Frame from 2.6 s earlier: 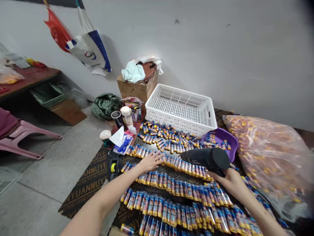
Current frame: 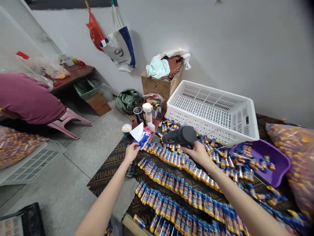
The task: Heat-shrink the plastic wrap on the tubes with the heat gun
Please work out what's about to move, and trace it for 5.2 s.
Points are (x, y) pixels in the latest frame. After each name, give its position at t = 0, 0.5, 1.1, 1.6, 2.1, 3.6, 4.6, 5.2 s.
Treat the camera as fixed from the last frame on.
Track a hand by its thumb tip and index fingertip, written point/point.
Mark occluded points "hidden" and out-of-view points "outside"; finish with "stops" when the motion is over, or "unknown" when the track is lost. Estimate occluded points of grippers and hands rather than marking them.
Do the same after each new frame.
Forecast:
black heat gun: (181, 136) (185, 150) (189, 151) (168, 141) (191, 156) (229, 176) (218, 161) (220, 169)
left hand: (139, 147)/(140, 145) (146, 146)/(149, 145) (141, 149)/(143, 147) (125, 170)/(126, 168) (132, 174)/(133, 172) (168, 135)/(169, 129) (168, 156)/(162, 143) (170, 137)/(163, 129)
right hand: (181, 147)/(182, 146) (189, 163)/(189, 160) (191, 164)/(191, 162) (170, 152)/(170, 150) (194, 172)/(193, 168) (231, 193)/(228, 189) (216, 174)/(216, 174) (220, 182)/(220, 182)

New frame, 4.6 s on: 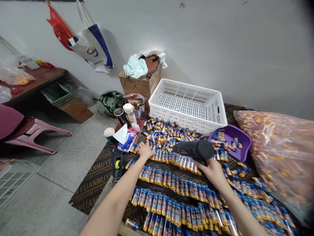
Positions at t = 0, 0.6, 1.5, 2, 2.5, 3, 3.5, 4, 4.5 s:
black heat gun: (195, 149) (198, 156) (151, 138) (186, 153) (160, 149) (161, 152) (250, 178) (299, 196) outside
left hand: (155, 153)/(148, 142) (154, 135)/(147, 128) (112, 170)/(111, 168) (133, 154)/(134, 152) (124, 172)/(124, 171) (114, 222)/(113, 216) outside outside (232, 194)/(238, 188)
right hand: (194, 161)/(195, 161) (198, 167)/(198, 167) (153, 148)/(155, 147) (187, 165)/(189, 164) (164, 160)/(164, 158) (168, 164)/(168, 161) (264, 196)/(257, 188) (313, 215)/(303, 205) outside

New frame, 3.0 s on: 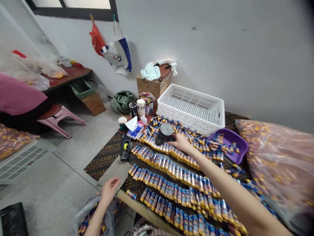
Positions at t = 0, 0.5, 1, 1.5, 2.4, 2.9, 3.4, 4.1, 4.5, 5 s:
black heat gun: (164, 134) (231, 158) (271, 177) outside (256, 173) (255, 167) (222, 157) (269, 175) (241, 160) (234, 159)
left hand: (122, 180)/(120, 179) (159, 213)/(153, 206) outside/(161, 227) (221, 181)/(226, 176) (193, 141)/(192, 136) (179, 149)/(177, 146) (172, 150)/(172, 149) (199, 151)/(206, 148) (181, 142)/(180, 138) (186, 156)/(180, 147)
right hand: (169, 143)/(169, 141) (240, 170)/(236, 167) (280, 192)/(274, 187) outside/(308, 198) (263, 185)/(255, 181) (261, 180)/(253, 176) (230, 167)/(223, 164) (272, 187)/(266, 185) (246, 170)/(240, 169) (240, 169)/(234, 167)

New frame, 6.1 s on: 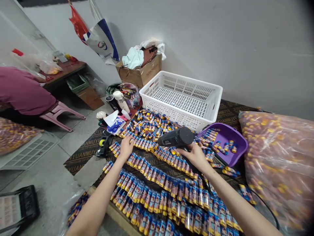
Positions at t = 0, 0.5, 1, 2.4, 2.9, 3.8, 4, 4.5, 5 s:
black heat gun: (178, 138) (227, 167) (212, 171) hidden hidden outside outside outside (304, 234)
left hand: (133, 140)/(134, 138) (160, 146)/(154, 140) (160, 139)/(154, 134) (103, 195)/(103, 186) (133, 219)/(131, 206) (240, 207)/(255, 211) (235, 199)/(247, 201) (217, 160)/(217, 153) (212, 181)/(215, 178)
right hand: (178, 149)/(177, 145) (229, 183)/(229, 181) (215, 185)/(214, 185) unknown

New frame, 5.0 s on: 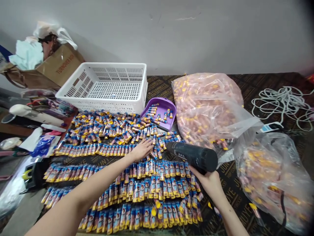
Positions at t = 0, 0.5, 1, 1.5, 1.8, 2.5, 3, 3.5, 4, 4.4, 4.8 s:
black heat gun: (195, 156) (230, 172) (192, 155) (173, 158) (167, 154) (209, 151) (232, 160) (221, 165) (194, 157) (155, 155) (129, 156)
left hand: (151, 151)/(155, 147) (169, 143)/(174, 134) (132, 135)/(131, 129) (101, 169)/(101, 164) (96, 173)/(98, 169) (137, 159)/(138, 159) (164, 150)/(166, 149) (162, 150)/(163, 151) (110, 172)/(112, 169) (85, 203)/(89, 197) (79, 196)/(84, 190)
right hand: (192, 167)/(193, 162) (218, 179)/(224, 173) (189, 166)/(191, 161) (173, 170)/(173, 162) (166, 166)/(166, 161) (203, 163)/(208, 164) (222, 172)/(228, 165) (213, 176)/(218, 169) (189, 170)/(193, 166) (154, 169)/(156, 160) (126, 170)/(132, 163)

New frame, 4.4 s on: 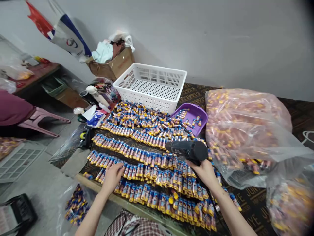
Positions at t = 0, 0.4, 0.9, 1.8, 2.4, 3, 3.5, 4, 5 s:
black heat gun: (188, 150) (166, 144) (153, 137) (210, 160) (176, 144) (174, 138) (179, 136) (183, 136) (172, 140)
left hand: (124, 168)/(125, 165) (120, 161)/(122, 159) (116, 152)/(120, 151) (167, 132)/(173, 130) (135, 121)/(136, 117) (149, 140)/(144, 133) (153, 141)/(146, 129) (151, 141)/(150, 132) (138, 118)/(134, 115)
right hand: (187, 160)/(187, 155) (164, 153)/(167, 150) (151, 147)/(154, 143) (200, 168)/(207, 166) (172, 152)/(174, 152) (170, 146)/(174, 147) (175, 144)/(178, 143) (178, 143)/(182, 145) (169, 149)/(172, 151)

